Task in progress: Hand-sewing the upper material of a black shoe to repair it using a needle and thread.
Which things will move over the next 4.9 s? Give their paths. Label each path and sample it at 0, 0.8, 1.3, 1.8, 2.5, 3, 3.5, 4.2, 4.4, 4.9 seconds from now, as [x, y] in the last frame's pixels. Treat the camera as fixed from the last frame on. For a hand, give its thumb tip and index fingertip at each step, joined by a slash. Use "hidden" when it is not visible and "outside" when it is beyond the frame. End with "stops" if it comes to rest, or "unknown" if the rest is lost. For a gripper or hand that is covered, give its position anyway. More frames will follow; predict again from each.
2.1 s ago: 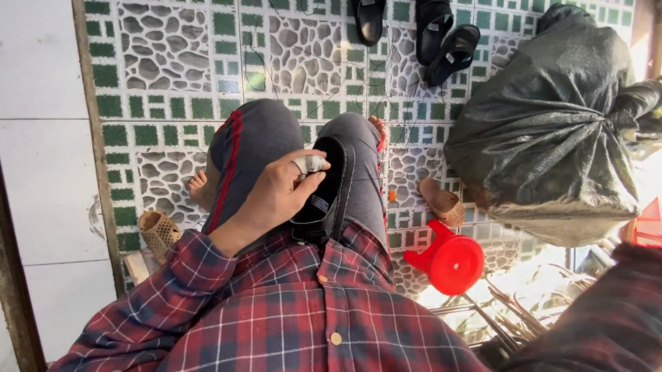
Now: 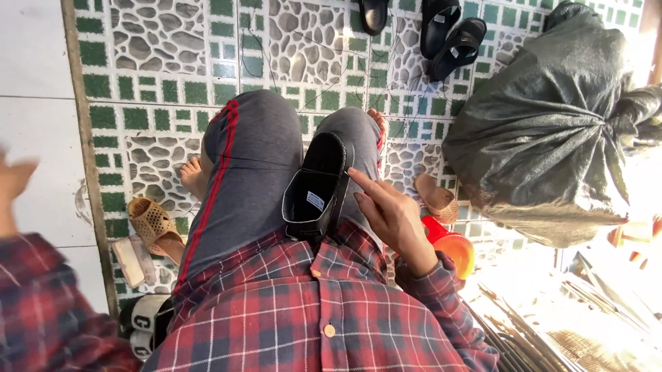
wooden-handled sewing awl: [362, 186] [359, 183] [354, 184] [354, 182] [378, 187] [383, 192] [378, 199] [353, 196] [356, 193] [363, 186]
black sewing thread: [253, 162] [318, 177] [319, 180] [320, 182] [354, 182] [354, 179] [351, 181] [336, 183] [358, 171] [360, 178]
left hand: [58, 144]/[17, 132] [349, 166]/[340, 146] [351, 170]/[330, 150] [330, 198]/[311, 194] [337, 183]/[337, 161] [329, 195]/[312, 194] [340, 174]/[331, 189] [327, 175]/[326, 182] [320, 172]/[321, 178] [327, 176]/[317, 179]
right hand: [358, 197]/[349, 173] [375, 191]/[350, 172] [360, 194]/[346, 180] [358, 190]/[347, 178] [393, 194]/[375, 183] [365, 193]/[369, 181] [353, 191]/[357, 187] [354, 205]/[348, 192] [489, 148]/[490, 146] [503, 177]/[506, 150]

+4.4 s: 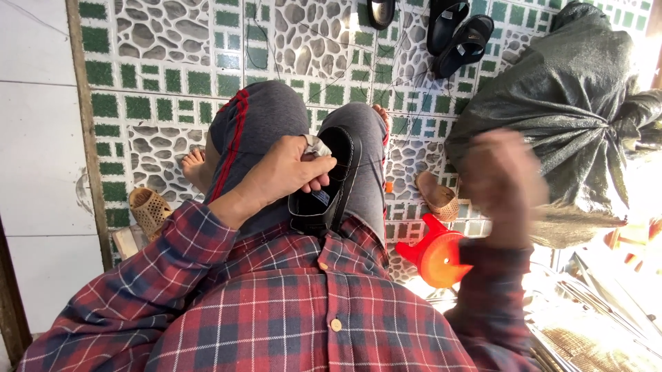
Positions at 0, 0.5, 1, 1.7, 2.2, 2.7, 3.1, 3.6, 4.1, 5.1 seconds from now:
wooden-handled sewing awl: [364, 186] [371, 180] [377, 174] [380, 179] [411, 185] [382, 188] [368, 180] [365, 175] [359, 175] [359, 176]
black sewing thread: [367, 164] [367, 172] [346, 172] [344, 148] [288, 146] [311, 158] [327, 166] [328, 168] [329, 169] [340, 167]
left hand: [329, 164]/[329, 170] [336, 168]/[326, 171] [336, 175]/[339, 168] [353, 82]/[355, 97] [178, 59]/[193, 67] unknown
right hand: [499, 146]/[500, 144] [508, 176]/[513, 150] [357, 174]/[363, 171] [358, 187]/[360, 188] [412, 195]/[403, 169] [376, 198]/[373, 169] [367, 190]/[357, 169] [378, 185]/[356, 167] [363, 186]/[353, 171] [368, 184]/[352, 170]

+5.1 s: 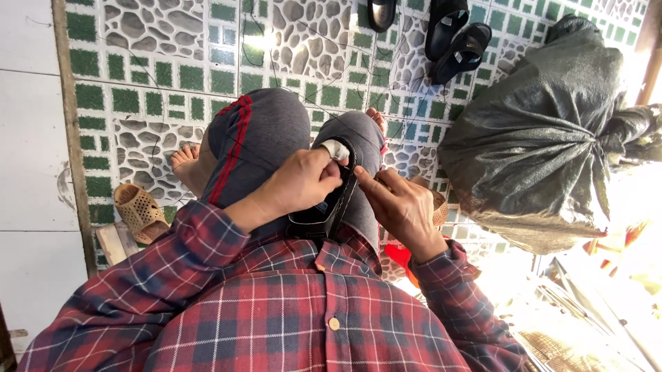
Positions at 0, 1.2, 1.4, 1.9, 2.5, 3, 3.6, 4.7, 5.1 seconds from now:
black slide sandal: [325, 189] [327, 191] [328, 190] [326, 189] [331, 191] [323, 186] [340, 170] [319, 123] [330, 127]
wooden-handled sewing awl: [361, 177] [379, 205] [372, 194] [492, 163] [427, 181] [380, 174] [375, 140] [361, 116] [359, 116]
black sewing thread: [342, 167] [357, 189] [352, 176] [375, 162] [370, 179] [350, 150] hidden [223, 100] [175, 109]
left hand: [343, 176]/[332, 176] [354, 183]/[341, 189] [346, 177]/[341, 185] [338, 160]/[335, 179] [341, 175]/[323, 178] [337, 85]/[335, 101] [297, 99]/[284, 116] [39, 79]/[32, 78] [64, 124]/[57, 120]
right hand: [369, 184]/[354, 170] [349, 203]/[357, 196] [360, 203]/[366, 186] [469, 161]/[476, 166] [409, 187]/[425, 157] [358, 177]/[361, 175] [351, 147]/[359, 122] [346, 120]/[351, 98] [339, 122]/[352, 95]

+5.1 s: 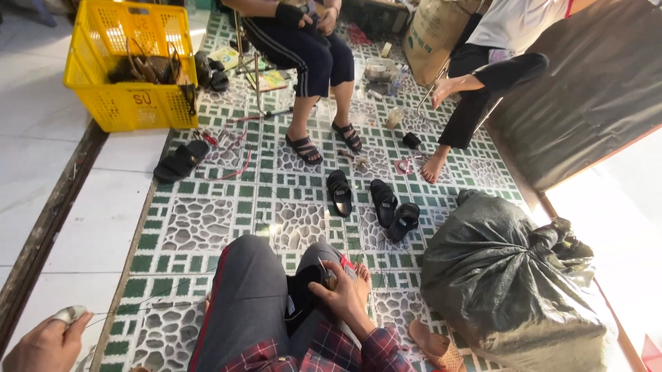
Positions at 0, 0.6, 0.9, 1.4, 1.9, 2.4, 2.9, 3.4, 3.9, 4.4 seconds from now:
black slide sandal: [307, 292] [311, 302] [309, 302] [309, 302] [315, 298] [300, 305] [300, 303] [308, 308] [317, 302] [315, 307]
wooden-handled sewing awl: [330, 279] [339, 291] [351, 295] [386, 299] [342, 302] [340, 287] [331, 293] [335, 294] [365, 303] [343, 313]
black sewing thread: [176, 300] [201, 309] [218, 315] [250, 327] [233, 331] [241, 311] [247, 294] [257, 289] [268, 302] [309, 305]
right hand: [313, 286]/[322, 263] [321, 301]/[326, 270] [333, 310]/[335, 267] [373, 298]/[368, 280] [324, 306]/[333, 278] [331, 295]/[330, 273] [313, 301]/[315, 276] [318, 298]/[317, 277] [356, 305]/[349, 282] [341, 321]/[334, 298]

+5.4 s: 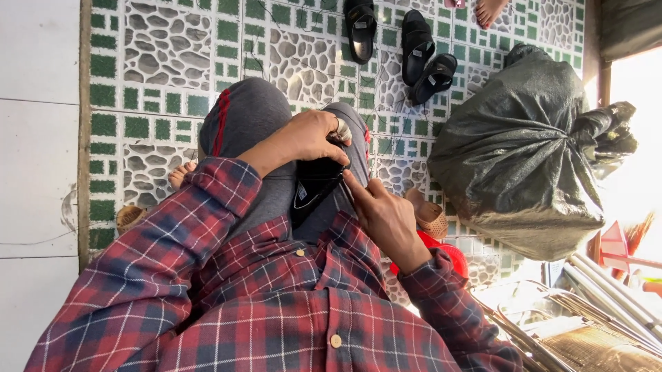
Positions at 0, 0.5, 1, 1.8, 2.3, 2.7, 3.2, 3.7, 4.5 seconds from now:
wooden-handled sewing awl: [350, 185] [348, 183] [344, 180] [382, 207] [374, 195] [353, 194] [564, 187] [368, 189] [457, 197]
black sewing thread: [310, 179] [310, 179] [327, 176] [351, 185] [344, 179] [333, 178] [355, 170] [342, 171] [384, 183]
left hand: [346, 163]/[347, 145] [346, 163]/[343, 148] [325, 193]/[317, 185] [323, 166]/[324, 152] [331, 184]/[315, 189] [328, 179]/[319, 189] [307, 162]/[307, 167] [323, 173]/[310, 176] [324, 179]/[321, 177]
right hand: [358, 196]/[343, 171] [346, 191]/[342, 171] [345, 189]/[337, 168] [384, 214]/[372, 192] [355, 189]/[356, 186] [342, 202]/[344, 188] [581, 181]/[576, 172] [350, 192]/[358, 169] [434, 199]/[441, 181]

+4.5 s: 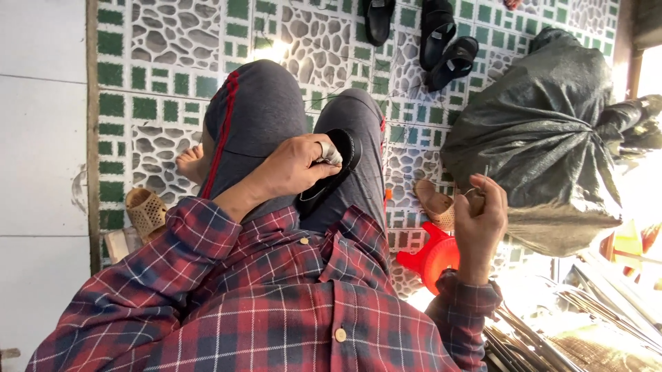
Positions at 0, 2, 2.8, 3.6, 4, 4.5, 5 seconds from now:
black slide sandal: [330, 172] [325, 175] [326, 177] [321, 180] [324, 177] [326, 179] [322, 183]
wooden-handled sewing awl: [474, 198] [371, 187] [364, 179] [356, 177] [354, 176] [354, 180] [395, 199]
black sewing thread: [398, 180] [265, 138] [333, 165] [257, 135] [324, 177] [257, 162] [363, 186]
left hand: [336, 172]/[333, 169] [71, 61]/[45, 45] [355, 161]/[332, 141] [347, 161]/[325, 155] [317, 181]/[304, 181] [342, 163]/[324, 170] [340, 178]/[340, 164]
right hand: [449, 199]/[459, 181] [369, 200]/[368, 172] [368, 192]/[357, 169] [356, 187]/[349, 168] [359, 188]/[349, 169] [356, 190]/[349, 172] [398, 215]/[383, 195]

